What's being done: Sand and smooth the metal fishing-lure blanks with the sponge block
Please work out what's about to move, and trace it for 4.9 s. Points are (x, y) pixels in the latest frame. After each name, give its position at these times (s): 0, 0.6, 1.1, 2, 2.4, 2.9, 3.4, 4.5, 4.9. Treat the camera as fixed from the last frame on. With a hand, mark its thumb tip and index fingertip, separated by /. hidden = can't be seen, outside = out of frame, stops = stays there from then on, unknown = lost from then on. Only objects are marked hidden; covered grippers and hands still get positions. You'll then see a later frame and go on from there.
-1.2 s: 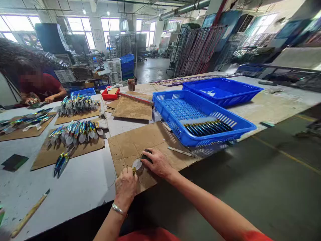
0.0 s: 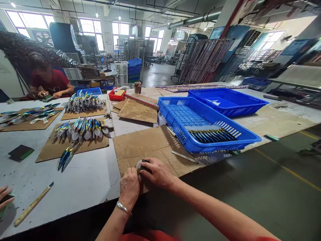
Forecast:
black and green sanding sponge block: (145, 165) (163, 158) (156, 163) (152, 165) (154, 165) (146, 165) (145, 164) (147, 191) (142, 189)
shiny fishing lure with clear lip: (137, 171) (134, 171) (132, 171) (132, 173) (133, 172) (132, 172) (132, 172) (132, 179) (131, 179)
left hand: (134, 175)/(136, 176) (133, 174)/(134, 172) (136, 174)/(134, 173) (136, 177)/(134, 174) (136, 176)/(133, 173) (135, 175)/(133, 173) (135, 175)/(132, 173) (134, 182)/(133, 180) (135, 182)/(133, 180)
right hand: (141, 170)/(140, 163) (156, 160)/(155, 152) (151, 172)/(149, 163) (145, 176)/(142, 166) (149, 174)/(146, 165) (145, 174)/(143, 165) (142, 172)/(140, 162) (141, 203)/(141, 188) (142, 202)/(141, 189)

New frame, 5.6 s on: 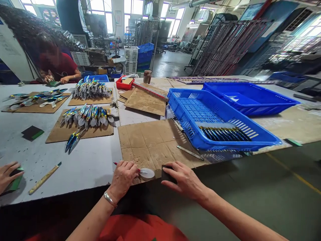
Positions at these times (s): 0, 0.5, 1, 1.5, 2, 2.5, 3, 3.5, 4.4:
black and green sanding sponge block: (168, 174) (143, 173) (149, 175) (165, 145) (167, 151) stops
shiny fishing lure with clear lip: (136, 171) (132, 172) (135, 173) (132, 169) (138, 161) (138, 162) (140, 165) stops
wood-handled scraper knife: (190, 153) (190, 153) (190, 153) (189, 151) (189, 150) (179, 162) (156, 151) (153, 154) (144, 152)
left hand: (137, 173)/(137, 171) (133, 176)/(138, 174) (133, 176)/(138, 175) (132, 170)/(134, 164) (138, 157)/(134, 160) (139, 157)/(135, 161) (140, 159)/(136, 163) stops
right hand: (160, 181)/(160, 172) (142, 188)/(140, 173) (148, 188)/(143, 175) (163, 141)/(162, 133) (191, 152)/(189, 152) (175, 154)/(168, 151) (153, 156)/(153, 160) (146, 162)/(148, 163) (145, 164)/(148, 167)

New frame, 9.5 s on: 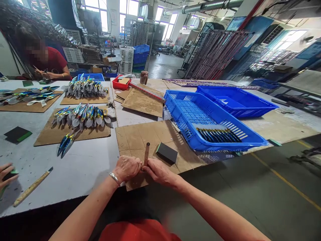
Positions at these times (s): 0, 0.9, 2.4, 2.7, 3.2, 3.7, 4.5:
black and green sanding sponge block: (167, 153) (167, 153) (162, 152) (163, 153) (152, 175) (148, 177) (145, 179)
wood-handled scraper knife: (146, 156) (145, 155) (144, 148) stops
right hand: (144, 167)/(147, 170) (143, 166)/(145, 168) (160, 151)/(158, 149) (160, 158)/(159, 148) (151, 189)/(144, 171) (150, 191)/(143, 174) (146, 182)/(144, 169)

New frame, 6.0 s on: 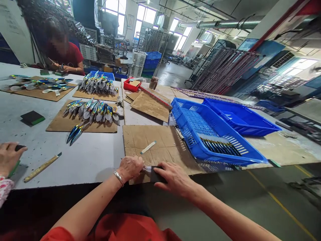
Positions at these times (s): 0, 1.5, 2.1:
black and green sanding sponge block: (157, 175) (176, 157) (165, 160)
shiny fishing lure with clear lip: (143, 168) (139, 161) (115, 168)
left hand: (142, 163)/(137, 164) (138, 162)/(138, 159) (116, 160)/(116, 165)
right hand: (157, 183)/(155, 171) (173, 161)/(172, 150) (162, 162)/(164, 153)

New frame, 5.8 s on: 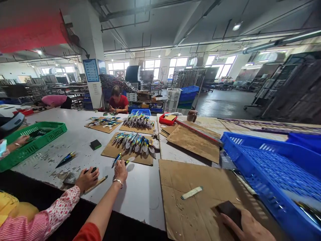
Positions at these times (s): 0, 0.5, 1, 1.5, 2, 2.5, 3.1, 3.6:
black and green sanding sponge block: hidden (228, 207) (227, 236) (222, 235) (207, 221) (220, 236) (202, 217) (196, 203)
shiny fishing lure with clear lip: hidden (165, 203) (178, 213) (181, 219) (180, 217) (181, 220) (178, 216) (179, 216)

